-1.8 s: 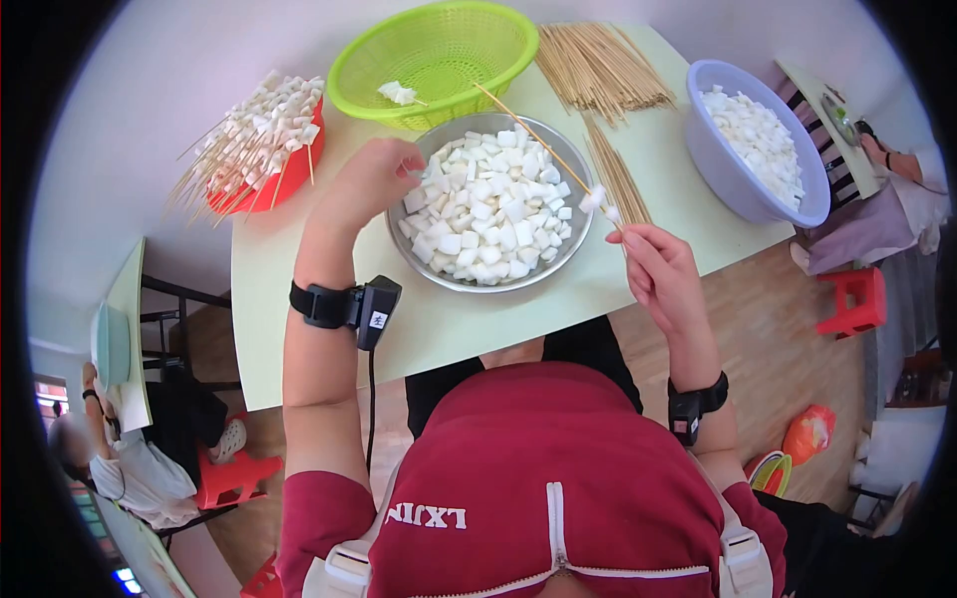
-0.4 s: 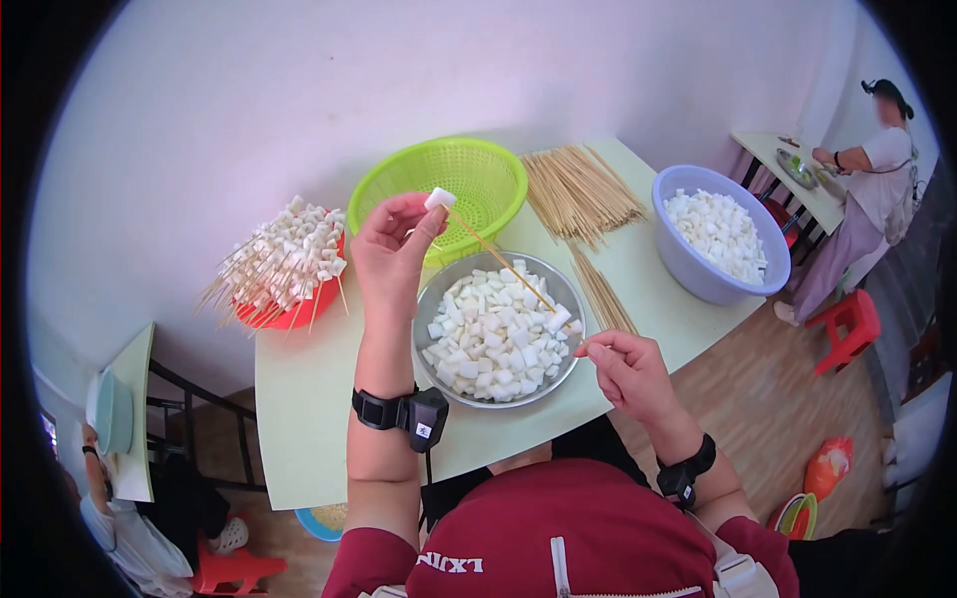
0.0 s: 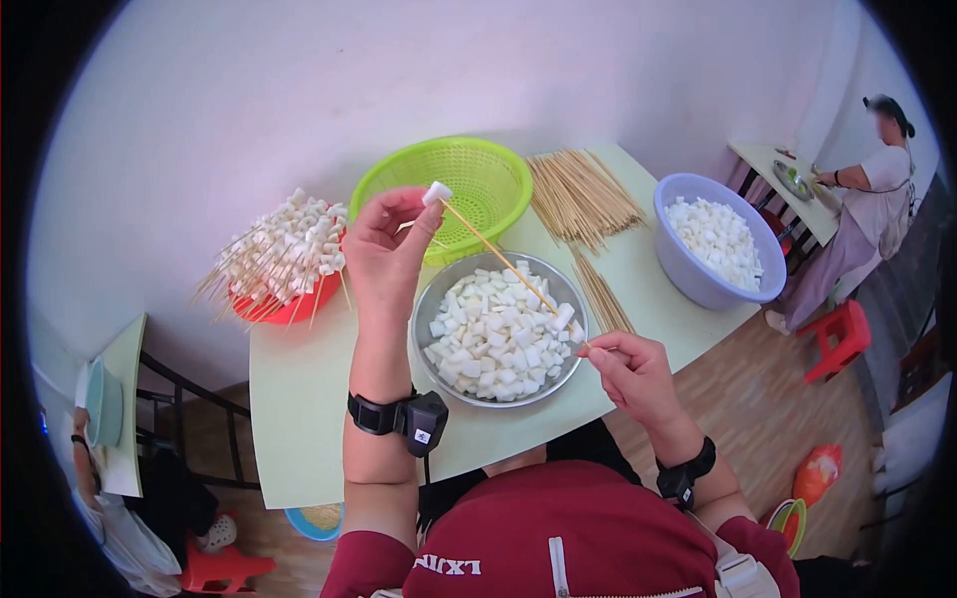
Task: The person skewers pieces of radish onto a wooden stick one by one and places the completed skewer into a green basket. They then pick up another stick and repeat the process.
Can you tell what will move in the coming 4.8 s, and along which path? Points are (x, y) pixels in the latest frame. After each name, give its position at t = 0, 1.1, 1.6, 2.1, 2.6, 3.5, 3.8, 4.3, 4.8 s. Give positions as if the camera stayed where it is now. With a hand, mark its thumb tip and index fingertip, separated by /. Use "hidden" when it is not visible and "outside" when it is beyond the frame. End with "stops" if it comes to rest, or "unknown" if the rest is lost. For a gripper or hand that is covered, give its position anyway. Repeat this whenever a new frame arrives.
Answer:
wooden skewer with radish pieces: (514, 272) (523, 236) (522, 234) (546, 247) (582, 314) (535, 331) (534, 330) (544, 309) (533, 301)
white radish piece: (437, 194) (535, 247) (537, 249) (557, 263) (594, 327) (559, 351) (559, 350) (564, 330) (550, 326)
white radish piece: hidden hidden hidden hidden (443, 324) (466, 270) (470, 272) (496, 234) (499, 241)
left hand: (436, 210)/(426, 191) (529, 259)/(530, 244) (531, 263)/(532, 247) (467, 245)/(468, 226) (439, 323)/(443, 309) (463, 282)/(459, 264) (466, 284)/(462, 267) (491, 245)/(489, 230) (492, 252)/(493, 237)
right hand: (594, 354)/(581, 353) (583, 321)/(572, 319) (577, 317)/(565, 318) (596, 323)/(583, 326) (630, 364)/(620, 373) (602, 379)/(592, 390) (602, 377)/(591, 389) (604, 369)/(589, 383) (583, 359)/(567, 370)

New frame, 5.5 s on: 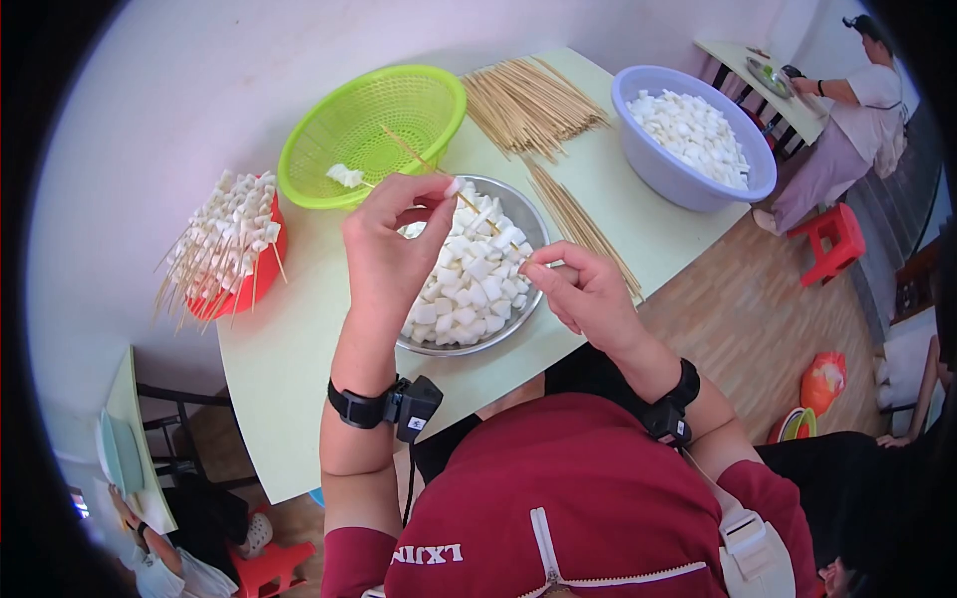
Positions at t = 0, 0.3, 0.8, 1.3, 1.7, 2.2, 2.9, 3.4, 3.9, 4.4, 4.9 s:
wooden skewer with radish pieces: (459, 196) (462, 197) (492, 188) (553, 218) (537, 256) (513, 248) (504, 245) (499, 245) (491, 228) (487, 217) (514, 205)
white radish piece: (496, 232) (499, 234) (511, 208) (566, 240) (555, 270) (537, 268) (533, 266) (525, 265) (518, 253) (513, 238) (535, 221)
white radish piece: (453, 187) (458, 189) (494, 187) (555, 221) (540, 255) (520, 252) (515, 252) (509, 250) (500, 236) (496, 220) (518, 203)
white radish piece: hidden hidden hidden (460, 206) (460, 194) (450, 190) (435, 186) (436, 182) (452, 186) (472, 195) (503, 189)
left hand: (448, 197)/(449, 182) (456, 203)/(454, 187) (438, 208)/(434, 177) (462, 219)/(468, 204) (458, 204)/(454, 196) unknown
right hand: (538, 266)/(521, 276) (538, 265)/(520, 281) (562, 259)/(546, 269) (611, 280)/(597, 293) (604, 299)/(593, 314) (586, 300)/(574, 315) (579, 301)/(568, 316) (571, 301)/(561, 313) (563, 290)/(547, 307) (555, 280)/(541, 295) (575, 267)/(562, 281)

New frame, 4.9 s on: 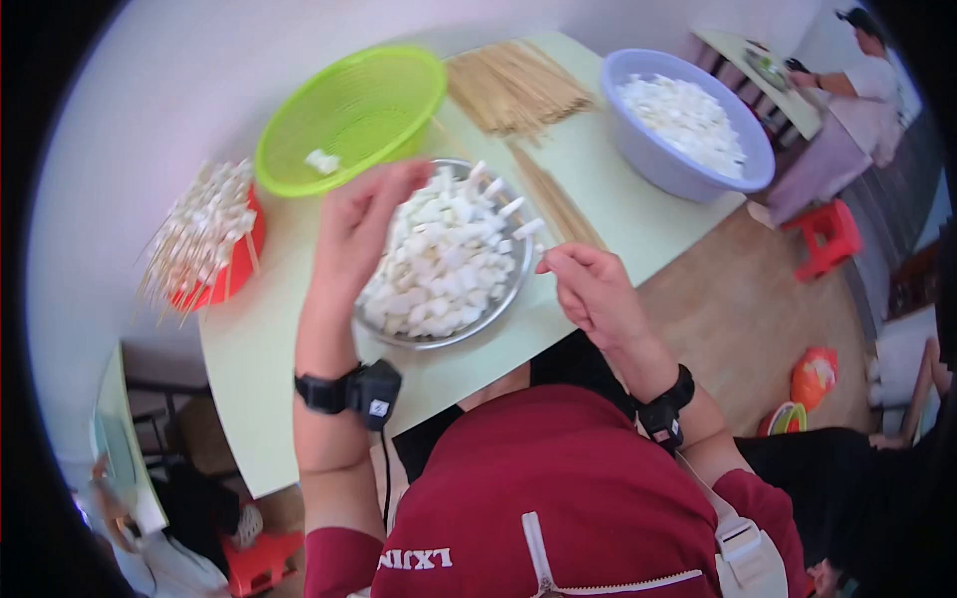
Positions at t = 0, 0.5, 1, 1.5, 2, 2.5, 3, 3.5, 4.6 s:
wooden skewer with radish pieces: (487, 190) (538, 195) (556, 207) (535, 217) (475, 257) (442, 257) (439, 257) (435, 255) (420, 242)
white radish piece: (510, 208) (557, 217) (571, 224) (552, 233) (505, 274) hidden hidden hidden hidden
white radish piece: (492, 188) (542, 198) (558, 207) (536, 217) (485, 260) hidden hidden hidden hidden
white radish piece: (476, 173) (528, 185) (546, 191) (522, 205) (466, 252) hidden hidden hidden hidden
white radish piece: hidden hidden (442, 237) (421, 242) (392, 225) (363, 214) (370, 213) (370, 212) (385, 214)
left hand: (417, 184)/(426, 172) (426, 220)/(425, 203) (444, 249)/(453, 226) (412, 252)/(415, 238) (384, 232)/(381, 224) (359, 224)/(357, 213) (369, 226)/(366, 214) (371, 227)/(367, 212) (386, 231)/(379, 218)
right hand: (553, 257)/(538, 272) (593, 266)/(579, 281) (607, 268)/(592, 283) (592, 273)/(577, 291) (555, 299)/(547, 318) (525, 305)/(520, 323) (519, 302)/(511, 322) (512, 298)/(506, 318) (487, 288)/(481, 308)

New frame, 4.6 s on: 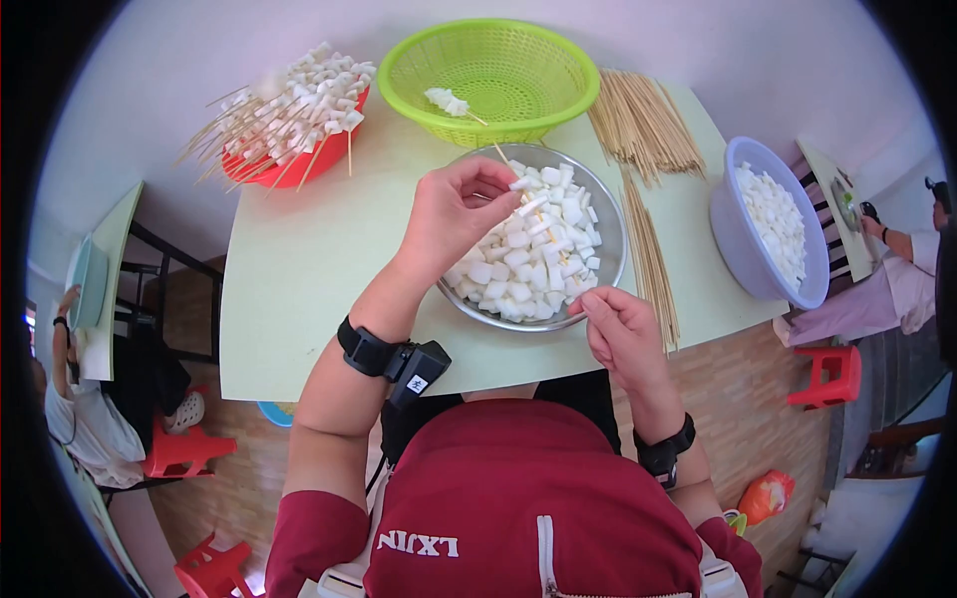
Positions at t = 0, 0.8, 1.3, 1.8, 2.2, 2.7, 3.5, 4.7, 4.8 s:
wooden skewer with radish pieces: (544, 226) (597, 211) (600, 224) (632, 246) (579, 259) (572, 261) (565, 255) (600, 244) (606, 238)
white radish piece: hidden hidden hidden (643, 268) hidden hidden hidden (609, 265) (616, 270)
white radish piece: hidden hidden hidden (634, 249) hidden hidden hidden (601, 244) (609, 249)
white radish piece: hidden hidden hidden (629, 230) hidden hidden hidden (595, 226) (604, 231)
white radish piece: (522, 184) hidden hidden (623, 213) hidden hidden hidden (588, 206) (597, 213)
white radish piece: hidden hidden hidden (531, 206) (529, 184) (520, 190) (533, 196) (581, 192) (588, 198)
left hand: (516, 200)/(513, 184) (482, 230)/(472, 220) (513, 255)/(520, 226) (531, 215)/(529, 204) (524, 192)/(521, 184) (517, 199)/(513, 187) (524, 209)/(520, 195) (500, 193)/(497, 179) (485, 199)/(484, 186)
right hand: (590, 297)/(573, 313) (637, 278)/(622, 284) (628, 285)/(616, 284) (659, 318)/(644, 327) (632, 338)/(618, 348) (622, 333)/(605, 343) (609, 317)/(588, 325) (631, 315)/(609, 327) (640, 318)/(618, 329)

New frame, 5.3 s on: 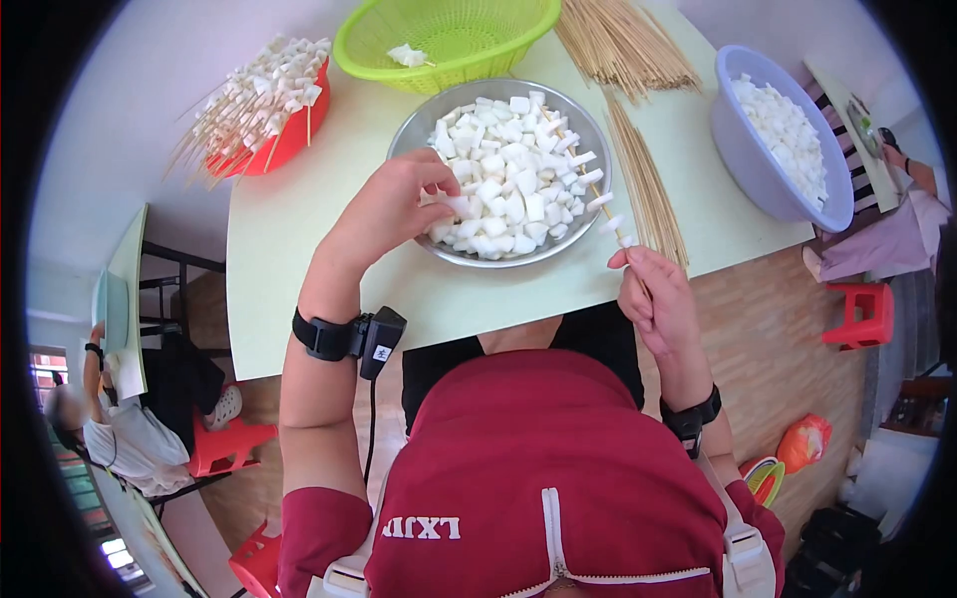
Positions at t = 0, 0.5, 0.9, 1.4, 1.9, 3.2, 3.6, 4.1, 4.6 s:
wooden skewer with radish pieces: (589, 173) (522, 201) (520, 196) (516, 194) (508, 186) (510, 190) (533, 180) outside (432, 47)
white radish piece: (458, 205) (450, 140) (446, 133) (451, 129) (446, 126) (442, 130) (442, 129) (431, 131) (434, 134)
left hand: (451, 213)/(453, 196) (448, 152)/(445, 137) (446, 148)/(444, 133) (447, 146)/(445, 128) (440, 143)/(439, 123) (443, 142)/(431, 113) (444, 142)/(432, 110) (436, 144)/(439, 133) (439, 149)/(441, 137)
right hand: (637, 250)/(614, 266) (602, 269)/(583, 291) (593, 265)/(572, 284) (584, 263)/(571, 274) (573, 258)/(557, 271) (572, 256)/(548, 273) (590, 246)/(565, 263) (546, 20)/(536, 38) (427, 42)/(459, 51)

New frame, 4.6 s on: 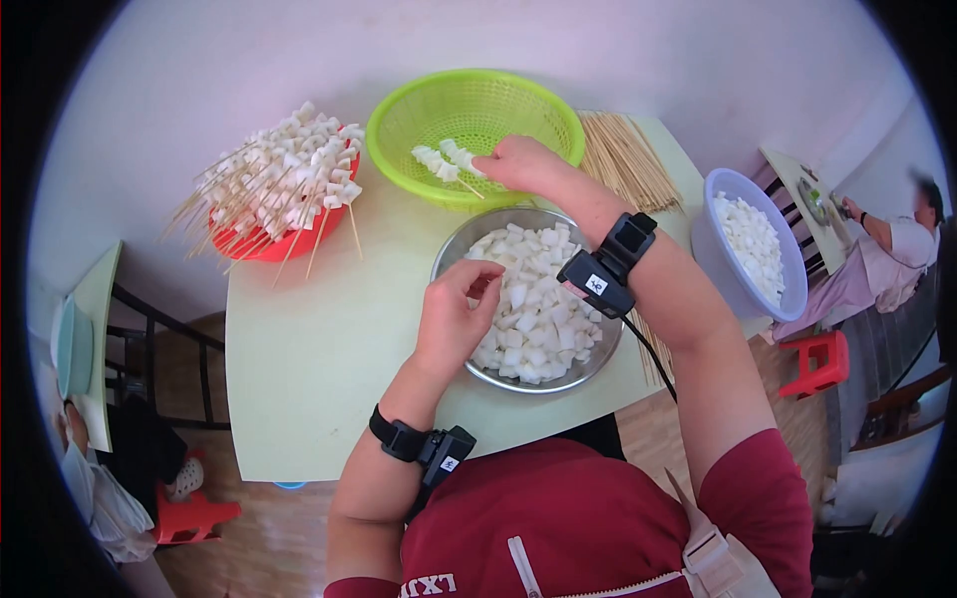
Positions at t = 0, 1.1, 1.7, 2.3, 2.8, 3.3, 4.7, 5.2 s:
white radish piece: (492, 269) hidden hidden hidden hidden hidden (506, 298) (507, 299)
bare wooden stick: hidden hidden hidden hidden (671, 320) (677, 313) (657, 300) (666, 302)
left hand: (497, 284)/(498, 273) (492, 282)/(493, 273) (489, 281)/(492, 271) (506, 292)/(507, 279) (522, 324)/(534, 300) (526, 316)/(528, 294) (503, 309)/(502, 300) (504, 308)/(502, 301)

